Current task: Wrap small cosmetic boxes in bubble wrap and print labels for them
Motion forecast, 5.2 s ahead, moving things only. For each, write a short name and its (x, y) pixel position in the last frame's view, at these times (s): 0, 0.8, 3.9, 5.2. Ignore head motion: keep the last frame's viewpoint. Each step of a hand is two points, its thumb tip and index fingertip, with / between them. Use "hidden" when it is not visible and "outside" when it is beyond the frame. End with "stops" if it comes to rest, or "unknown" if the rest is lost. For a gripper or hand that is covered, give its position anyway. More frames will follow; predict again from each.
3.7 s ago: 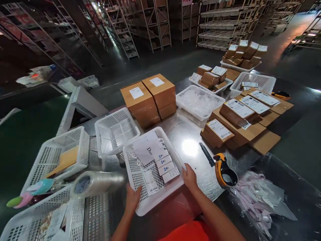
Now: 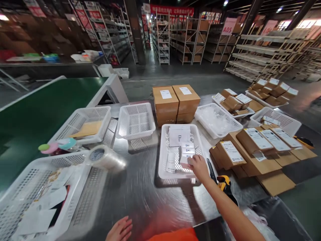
small pale pink cosmetic box: (187, 161) (167, 202) outside (122, 225)
rolled paper barcode label: (171, 162) (171, 162) (170, 162) (180, 161)
left hand: (128, 216)/(129, 215) (163, 201)/(157, 189) outside (116, 235)/(124, 222)
right hand: (188, 163)/(188, 160) (162, 194)/(163, 188) (174, 161)/(169, 159) (181, 165)/(182, 163)

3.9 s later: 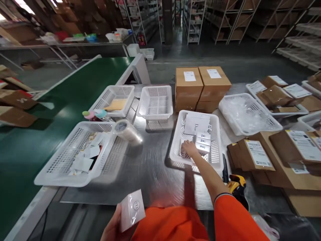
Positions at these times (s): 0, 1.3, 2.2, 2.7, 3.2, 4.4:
small pale pink cosmetic box: (132, 210) (137, 186) (132, 195) (130, 199) (133, 198) (133, 202)
rolled paper barcode label: (184, 149) (195, 151) (162, 191) (160, 201) (165, 199) (164, 207)
left hand: (131, 205)/(131, 195) (132, 191)/(139, 185) (132, 205)/(142, 194) (127, 208)/(137, 193) (128, 200)/(140, 194) (130, 203)/(140, 200)
right hand: (189, 149)/(184, 146) (196, 154)/(198, 153) (168, 181)/(165, 176) (162, 191)/(160, 186) (164, 189)/(162, 186) (162, 199)/(159, 193)

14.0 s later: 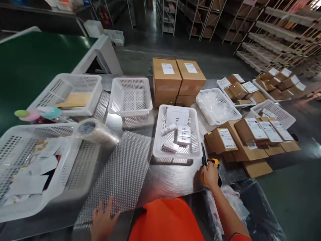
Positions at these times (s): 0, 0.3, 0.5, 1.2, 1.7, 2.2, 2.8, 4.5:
small pale pink cosmetic box: (170, 149) (170, 149) (170, 149) (170, 149) (170, 149) (170, 149) (170, 149) (165, 138)
bubble wrap sheet: (120, 174) (121, 175) (121, 175) (117, 175) (116, 178) (110, 187) (110, 188) (115, 176)
black utility knife: (204, 155) (204, 149) (203, 149) (202, 146) (127, 166) (108, 187) (106, 191) (140, 128)
right hand: (205, 165)/(205, 161) (199, 155)/(201, 151) unknown

